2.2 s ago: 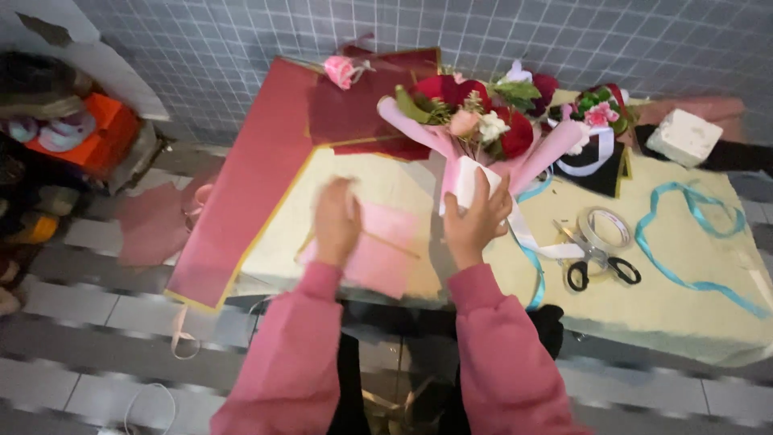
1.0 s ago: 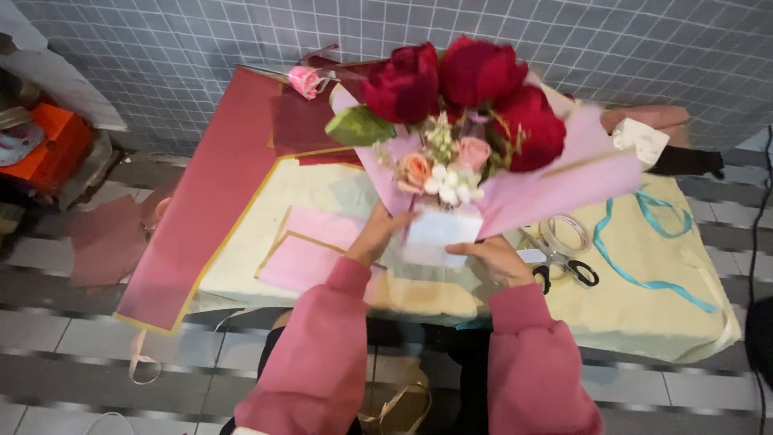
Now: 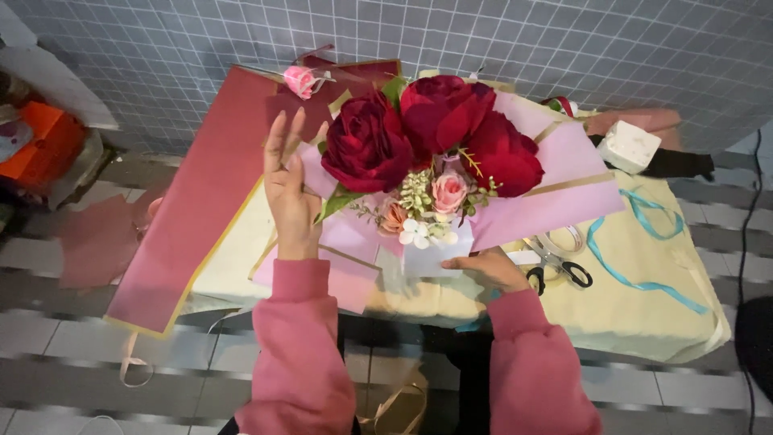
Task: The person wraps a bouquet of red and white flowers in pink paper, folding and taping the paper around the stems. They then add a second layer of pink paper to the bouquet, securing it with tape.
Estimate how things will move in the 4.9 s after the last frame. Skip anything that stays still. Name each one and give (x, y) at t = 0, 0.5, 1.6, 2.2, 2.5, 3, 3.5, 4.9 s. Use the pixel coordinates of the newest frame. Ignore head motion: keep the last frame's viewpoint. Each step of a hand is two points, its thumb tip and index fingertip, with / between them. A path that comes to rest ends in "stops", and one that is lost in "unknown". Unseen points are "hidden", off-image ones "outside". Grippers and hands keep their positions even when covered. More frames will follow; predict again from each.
red and white flower bouquet in pink wrap with foam base: (441, 173) (451, 170) (441, 167) (433, 175) (434, 177) (451, 162) (460, 144) (430, 248)
left hand: (299, 151)/(279, 117) (312, 197)/(320, 155) (369, 192)/(352, 181) (320, 157)/(299, 140) (295, 156)/(269, 131) (249, 170)/(189, 149) (321, 180)/(280, 141) (426, 321)/(391, 275)
right hand: (447, 269)/(452, 240) (465, 256)/(474, 229) (442, 255)/(445, 217) (446, 262)/(447, 220) (447, 262)/(450, 222) (457, 252)/(465, 212) (456, 254)/(462, 223) (477, 275)/(501, 264)

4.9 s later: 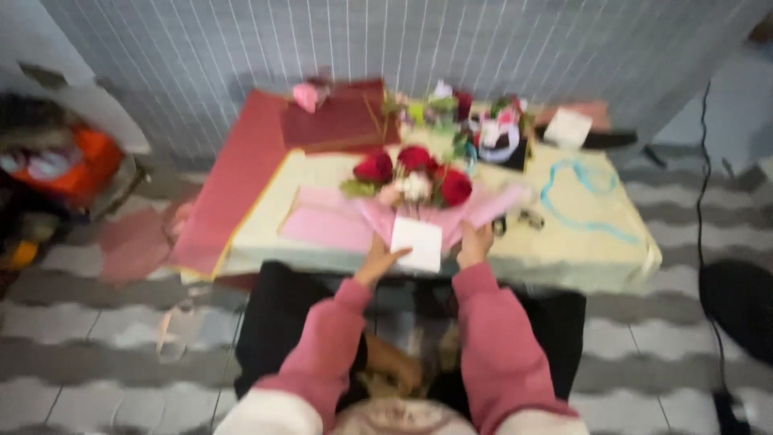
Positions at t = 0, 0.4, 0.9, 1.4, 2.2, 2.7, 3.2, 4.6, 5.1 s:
red and white flower bouquet in pink wrap with foam base: (418, 205) (419, 211) (420, 207) (421, 210) (461, 145) (452, 155) stops
folded pink paper sheet with gold trim: (329, 219) (329, 219) (329, 219) (329, 219) (334, 221) (346, 225) (342, 228) (363, 219) (362, 215)
left hand: (416, 247)/(389, 222) (416, 247)/(371, 216) (419, 240)/(372, 208) (419, 242)/(374, 213) (345, 234)/(342, 218) (384, 253)/(373, 228) (359, 261)/(364, 235) (373, 255)/(368, 229) (372, 240)/(364, 215)
right hand: (456, 222)/(475, 214) (432, 238)/(449, 236) (430, 245)/(447, 243) (432, 246)/(451, 242) (468, 187)/(488, 183) (428, 240)/(436, 224) (428, 245)/(425, 229) (386, 253)/(377, 231) (384, 238)/(381, 219)

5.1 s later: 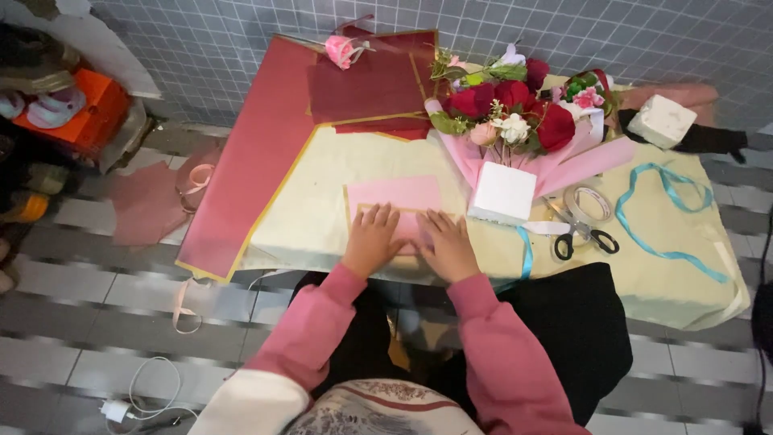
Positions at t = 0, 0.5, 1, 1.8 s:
folded pink paper sheet with gold trim: (395, 211) (397, 225) (393, 199) (410, 190)
left hand: (404, 243)/(398, 212) (386, 276)/(393, 257) (388, 223)/(397, 216) (385, 239)/(389, 229)
right hand: (419, 244)/(417, 220) (430, 276)/(420, 260) (434, 223)/(427, 211) (422, 246)/(414, 229)

